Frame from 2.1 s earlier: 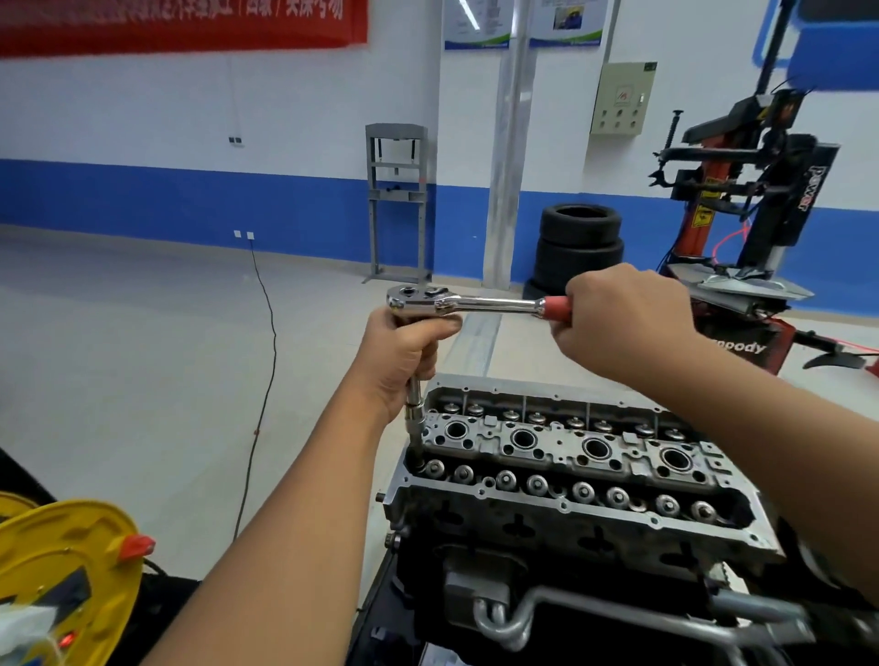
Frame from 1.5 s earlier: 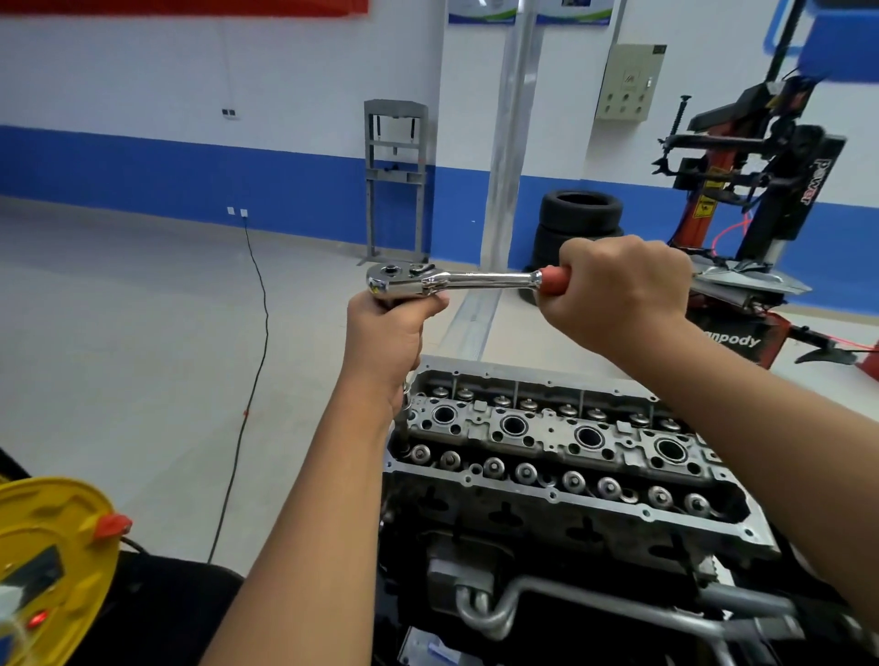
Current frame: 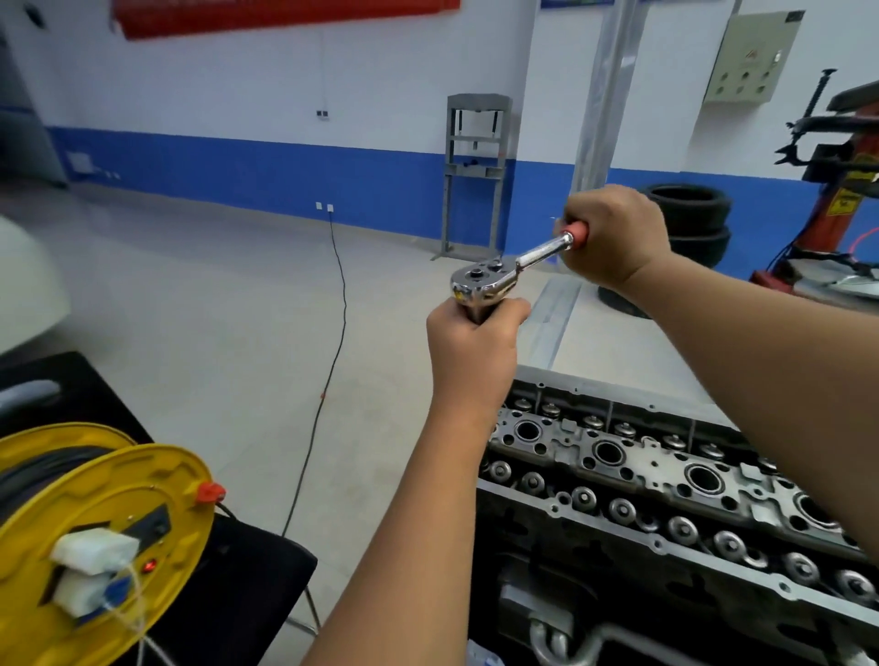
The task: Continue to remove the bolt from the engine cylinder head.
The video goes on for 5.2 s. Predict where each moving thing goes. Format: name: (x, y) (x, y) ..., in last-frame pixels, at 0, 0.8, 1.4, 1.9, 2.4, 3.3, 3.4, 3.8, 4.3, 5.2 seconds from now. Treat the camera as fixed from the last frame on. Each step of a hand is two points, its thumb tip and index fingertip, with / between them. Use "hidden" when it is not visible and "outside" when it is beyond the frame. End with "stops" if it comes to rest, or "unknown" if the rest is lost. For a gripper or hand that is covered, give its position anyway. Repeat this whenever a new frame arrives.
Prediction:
ratchet wrench with red and black handle: (552, 247) (523, 256) (485, 276) (732, 390) (539, 324) (522, 293) (518, 297) (624, 153) (584, 404) (713, 450)
steel extension bar with socket: (478, 321) (461, 334) (469, 339) (490, 345) (482, 340) (478, 377) (477, 377) (472, 372) (485, 356) (485, 367)
left hand: (521, 309)/(500, 341) (490, 320)/(469, 351) (496, 342)/(473, 361) (511, 352)/(509, 367) (510, 340)/(500, 356) (481, 351)/(484, 344) (479, 351)/(484, 344) (475, 352)/(477, 344) (500, 349)/(502, 354) (484, 379)/(500, 359)
right hand: (567, 227)/(582, 239) (547, 242)/(550, 231) (477, 224)/(476, 247) (551, 342)/(544, 326) (534, 318)/(518, 283) (523, 295)/(471, 259) (518, 290)/(461, 255) (599, 153)/(562, 100) (591, 403)/(585, 391) (482, 336)/(457, 364)

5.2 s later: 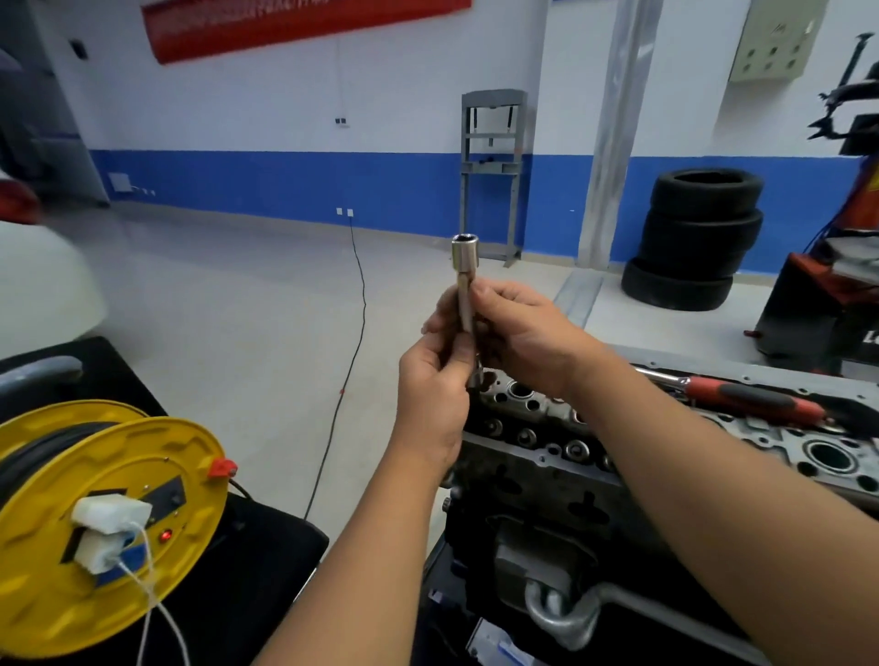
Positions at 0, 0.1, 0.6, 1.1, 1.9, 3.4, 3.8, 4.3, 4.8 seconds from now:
left hand: (469, 329)/(485, 309) (484, 333)/(477, 311) (473, 322)/(491, 311) (447, 321)/(474, 310) (481, 337)/(478, 303) (467, 334)/(489, 316) (480, 327)/(480, 318) (474, 320)/(477, 309) (479, 340)/(466, 305)
right hand: (464, 284)/(439, 312) (461, 293)/(441, 311) (456, 294)/(440, 311) (444, 301)/(441, 315) (450, 303)/(438, 307) (459, 282)/(439, 308) (451, 290)/(448, 306) (441, 308)/(444, 310) (433, 310)/(435, 321)

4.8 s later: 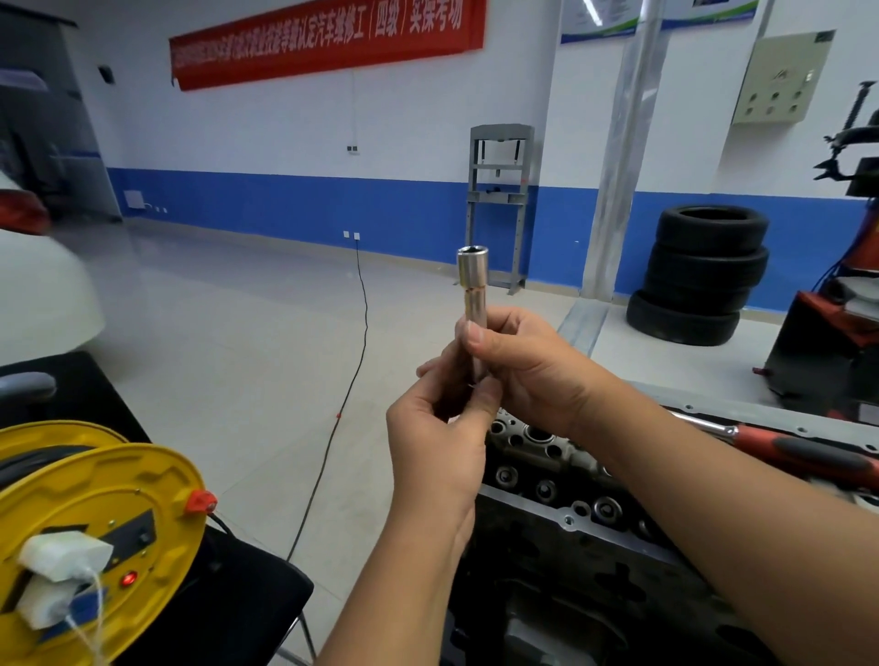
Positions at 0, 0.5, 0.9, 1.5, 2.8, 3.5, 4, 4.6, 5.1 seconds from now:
left hand: (495, 374)/(481, 334) (484, 378)/(483, 345) (497, 362)/(497, 328) (496, 364)/(482, 342) (464, 370)/(480, 351) (474, 367)/(476, 351) (489, 366)/(476, 347) (487, 364)/(474, 346) (483, 366)/(482, 349)
right hand: (445, 338)/(446, 351) (463, 316)/(440, 346) (454, 329)/(456, 343) (452, 333)/(444, 352) (455, 316)/(432, 343) (450, 339)/(443, 346) stops

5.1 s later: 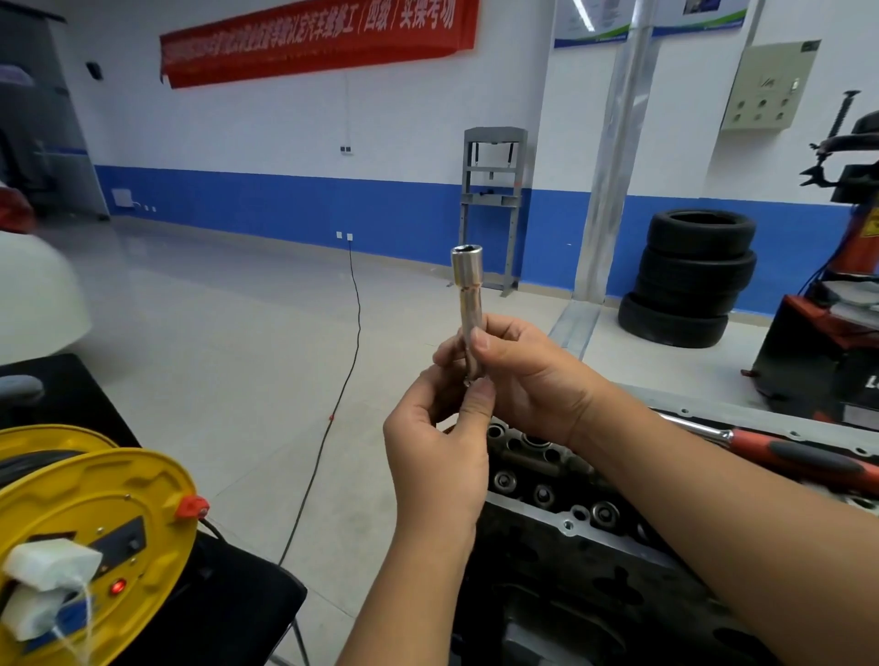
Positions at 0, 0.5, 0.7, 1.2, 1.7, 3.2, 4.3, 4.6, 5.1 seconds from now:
left hand: (482, 371)/(481, 353) (487, 370)/(482, 358) (470, 373)/(489, 346) (485, 373)/(491, 347) (495, 374)/(471, 358) (459, 376)/(481, 353) (490, 365)/(470, 362) (453, 373)/(484, 377) (485, 392)/(497, 368)
right hand: (456, 343)/(443, 356) (453, 341)/(437, 359) (462, 334)/(439, 358) (463, 337)/(436, 357) (462, 336)/(438, 356) (456, 340)/(429, 356) (448, 335)/(442, 357) (460, 326)/(425, 363) (462, 330)/(457, 332)

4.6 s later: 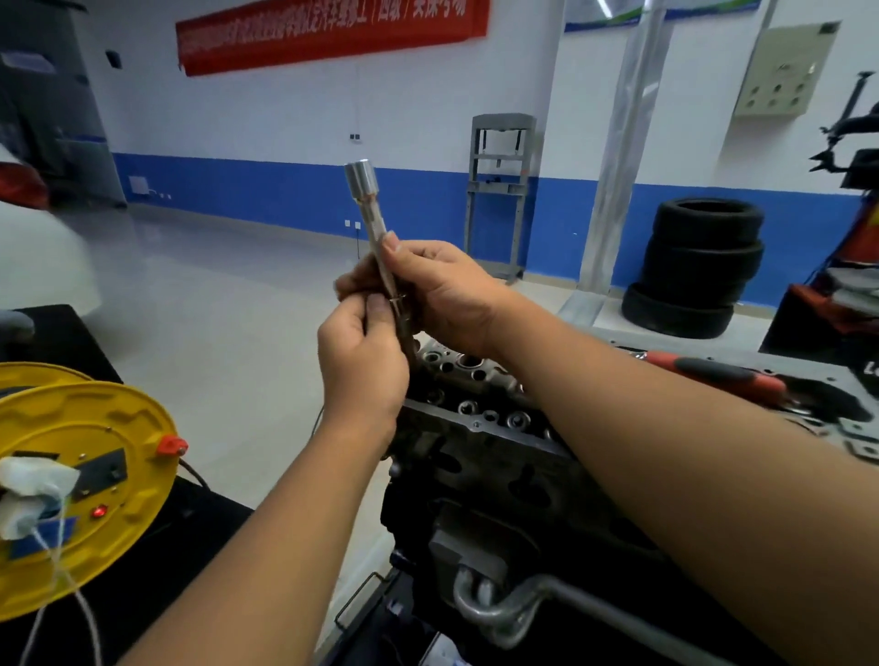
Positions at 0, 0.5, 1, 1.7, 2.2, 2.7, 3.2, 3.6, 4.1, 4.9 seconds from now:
steel extension bar with socket: (386, 268) (406, 265) (384, 275) (401, 265) (402, 259) (391, 263) (400, 260) stops
left hand: (378, 290)/(410, 297) (415, 315)/(420, 286) (407, 332)/(400, 294) (418, 325)/(413, 296) (407, 310)/(415, 298) (395, 322)/(415, 306) (400, 324)/(418, 313) (405, 313)/(418, 309) (413, 298)/(422, 294) (403, 312)/(425, 300)
right hand: (383, 244)/(354, 281) (378, 241)/(388, 257) (380, 252)/(370, 278) (389, 271)/(394, 277) (383, 275)/(391, 279) (382, 267)/(383, 284) (390, 259)/(389, 279) (380, 271)/(389, 281) (386, 267)/(395, 280) (383, 277)/(384, 290)

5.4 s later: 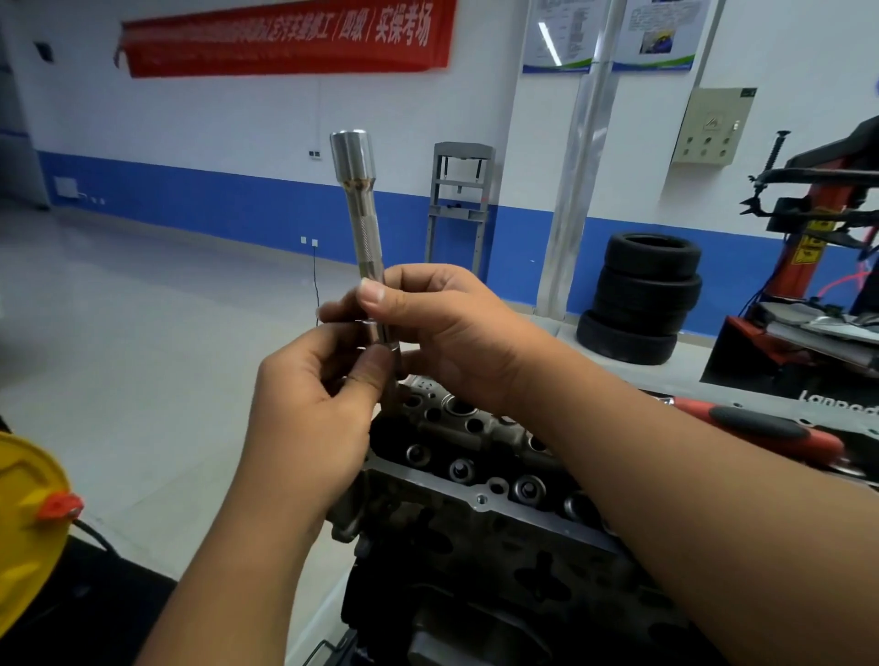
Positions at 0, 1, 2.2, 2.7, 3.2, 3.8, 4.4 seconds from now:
left hand: (381, 337)/(403, 328) (405, 339)/(397, 315) (388, 350)/(395, 320) (386, 341)/(398, 327) (411, 350)/(394, 324) (384, 330)/(386, 318) (369, 328)/(399, 314)
right hand: (358, 298)/(357, 317) (352, 300)/(359, 306) (361, 283)/(347, 306) (353, 279)/(348, 308) (348, 283)/(340, 311) (354, 298)/(370, 311) (359, 295)/(356, 316)

